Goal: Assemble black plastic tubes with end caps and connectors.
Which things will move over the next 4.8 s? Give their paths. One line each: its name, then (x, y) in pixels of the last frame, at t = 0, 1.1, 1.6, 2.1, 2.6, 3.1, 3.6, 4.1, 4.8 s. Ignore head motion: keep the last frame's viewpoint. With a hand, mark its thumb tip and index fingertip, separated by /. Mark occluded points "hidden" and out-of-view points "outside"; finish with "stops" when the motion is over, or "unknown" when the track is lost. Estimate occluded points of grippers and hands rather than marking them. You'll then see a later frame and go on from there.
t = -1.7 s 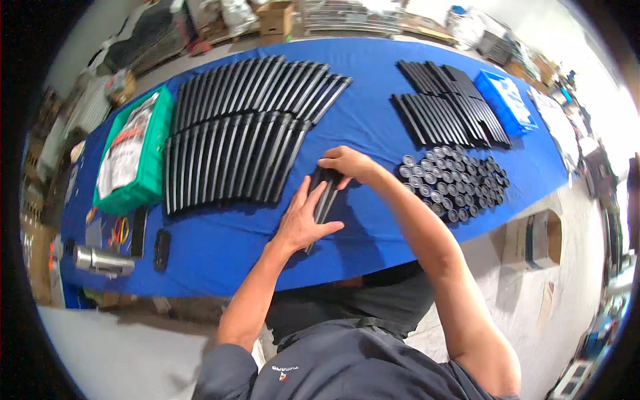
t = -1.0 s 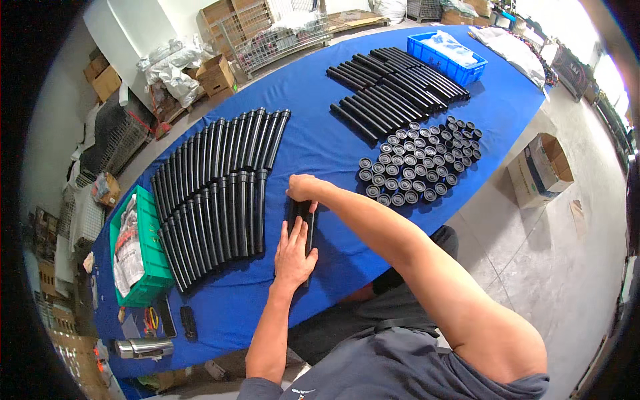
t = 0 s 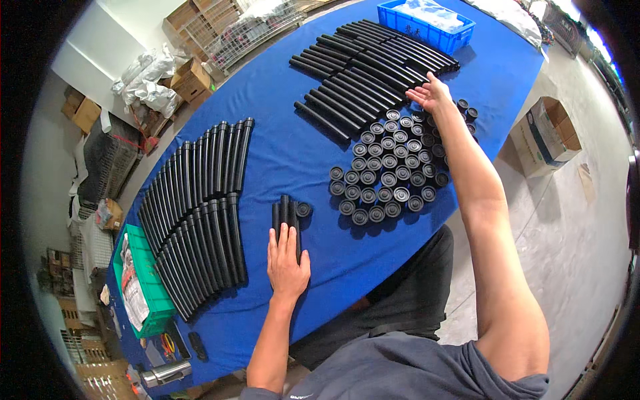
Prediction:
bunch of black plastic tubes: hidden (385, 69) (393, 55) (349, 198) (305, 268) (304, 243) (312, 231) stops
left hand: (303, 252)/(291, 228) (303, 255)/(292, 229) (308, 250)/(294, 225) (298, 237)/(283, 214) (291, 235)/(291, 219) (295, 238)/(288, 221) (318, 231)/(296, 209) (321, 237)/(309, 211) (323, 250)/(327, 231)
right hand: (427, 70)/(423, 86) (419, 74)/(412, 71) (433, 63)/(426, 62) (365, 118)/(363, 128) (278, 213)/(292, 216) (283, 196)/(291, 196) (290, 183)/(300, 179) (289, 188)/(300, 174) (350, 57)/(346, 62)

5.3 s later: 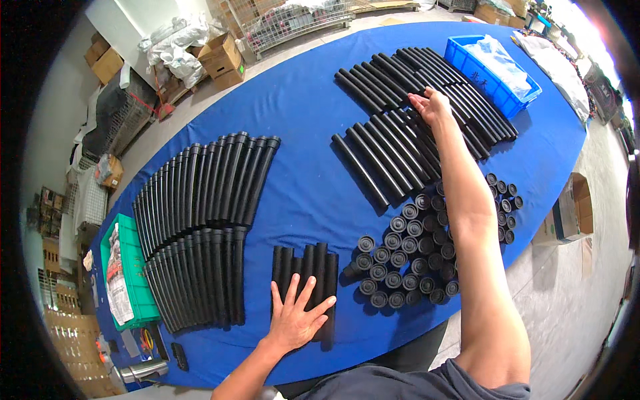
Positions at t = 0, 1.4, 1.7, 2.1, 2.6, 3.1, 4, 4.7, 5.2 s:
bunch of black plastic tubes: (319, 290) (319, 290) (319, 290) (319, 290) (319, 290) (319, 290) (319, 290) (324, 281) (331, 282)
black plastic tube: hidden (392, 72) (396, 54) (409, 117) (372, 300) (348, 280) (353, 266) (349, 274) (359, 276)
black plastic tube: hidden (398, 72) (396, 51) (374, 95) (427, 306) (367, 283) (366, 274) (388, 352) (393, 349)
left hand: (326, 318)/(332, 302) (326, 320)/(333, 301) (330, 317)/(336, 299) (333, 302)/(340, 284) (335, 302)/(332, 276) (324, 301)/(326, 280) (322, 338)/(314, 301) (333, 318)/(332, 293) (333, 317)/(323, 278)
right hand: (428, 87)/(424, 91) (422, 82)/(416, 85) (428, 74)/(425, 77) (436, 68)/(431, 71) (380, 252)/(389, 255) (339, 235)/(349, 239) (341, 228)/(351, 210) (341, 326)/(354, 285) (353, 322)/(370, 278)

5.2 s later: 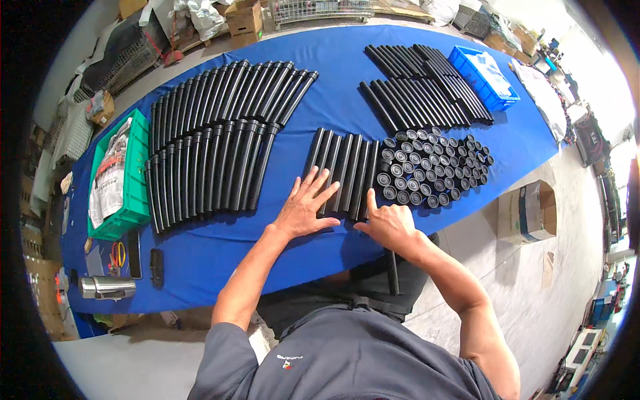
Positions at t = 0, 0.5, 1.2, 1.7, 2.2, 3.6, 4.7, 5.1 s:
black plastic tube: (391, 260) (395, 262) (286, 249) (261, 246) (261, 251) (265, 249) (290, 268) (289, 265)
left hand: (338, 224)/(337, 183) (323, 220)/(299, 180) (291, 257)/(287, 238) (272, 249)/(273, 233) (271, 254)/(272, 237) (277, 252)/(279, 235) (285, 278)/(287, 257) (283, 276)/(279, 259)
right hand: (357, 228)/(375, 189) (373, 229)/(390, 194) (343, 247)/(345, 213) (398, 393)/(388, 368) (443, 353)/(444, 332) (383, 238)/(394, 218) (300, 278)/(293, 251) (301, 267)/(297, 250)

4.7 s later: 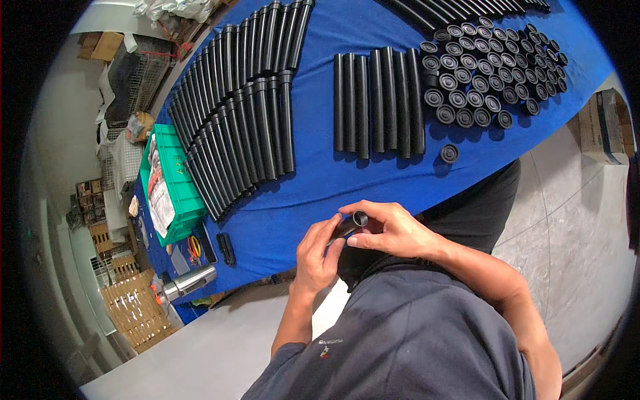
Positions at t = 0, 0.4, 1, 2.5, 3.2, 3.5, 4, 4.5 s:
black plastic tube: (342, 229) (345, 220) (342, 225) (339, 223) (340, 224) (338, 225) (318, 205) (323, 205)
round black end cap: (449, 154) (449, 154) (449, 154) (449, 154) (449, 154) (449, 154) (449, 154) (398, 190)
left hand: (340, 238)/(338, 216) (343, 231)/(335, 214) (333, 239)/(332, 221) (340, 234)/(332, 218) (333, 235)/(330, 210) (356, 249)/(374, 234) (343, 205)/(338, 186) (351, 205)/(345, 186)
right hand: (351, 241)/(342, 210) (356, 224)/(351, 203) (361, 230)/(347, 208) (365, 226)/(347, 205) (362, 230)/(351, 211) (361, 224)/(356, 206) (442, 173)/(446, 137) (397, 204)/(399, 182)

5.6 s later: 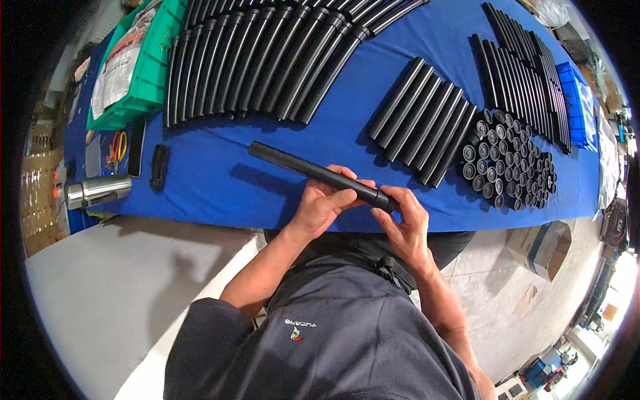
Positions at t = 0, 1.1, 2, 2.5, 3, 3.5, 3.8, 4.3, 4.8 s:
black plastic tube: (317, 173) (326, 182) stops
round black end cap: (386, 202) (387, 206) (380, 211) (381, 212) (385, 215) (381, 213) (375, 214) (378, 217) (382, 218)
left hand: (352, 193)/(352, 173) (319, 183)/(323, 167) (316, 184)/(317, 167) (315, 186)/(315, 167) (313, 185)/(315, 165) (316, 189)/(317, 168) (312, 187)/(314, 167) (314, 190)/(315, 169) (316, 185)/(316, 166)
right hand: (375, 211)/(385, 189) (367, 212)/(368, 195) (360, 213)/(367, 193) (360, 214)/(367, 194) (359, 214)/(368, 190) (362, 214)/(368, 192) (354, 217)/(354, 203) (358, 218)/(363, 199) (357, 217)/(366, 195)

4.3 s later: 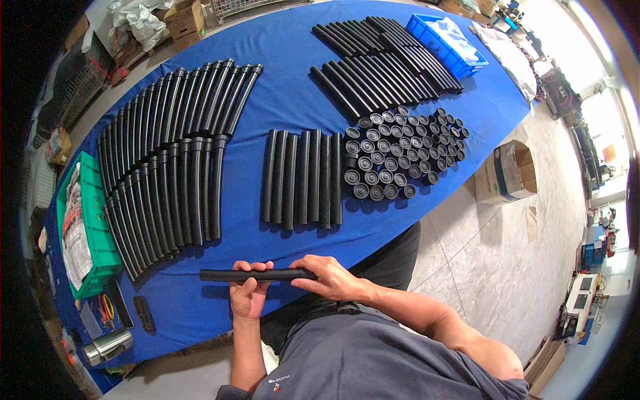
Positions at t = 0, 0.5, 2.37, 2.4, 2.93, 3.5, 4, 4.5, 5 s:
round black end cap: (311, 274) (313, 274) (310, 273) (310, 273) (311, 275) (311, 277) (309, 273) (324, 270) (322, 268)
right hand: (295, 284)/(293, 267) (295, 284)/(291, 264) (294, 284)/(290, 263) (294, 283)/(290, 263) (292, 285)/(289, 266) (293, 286)/(287, 265) (291, 282)/(286, 263) (307, 282)/(305, 268) (308, 277)/(306, 263)

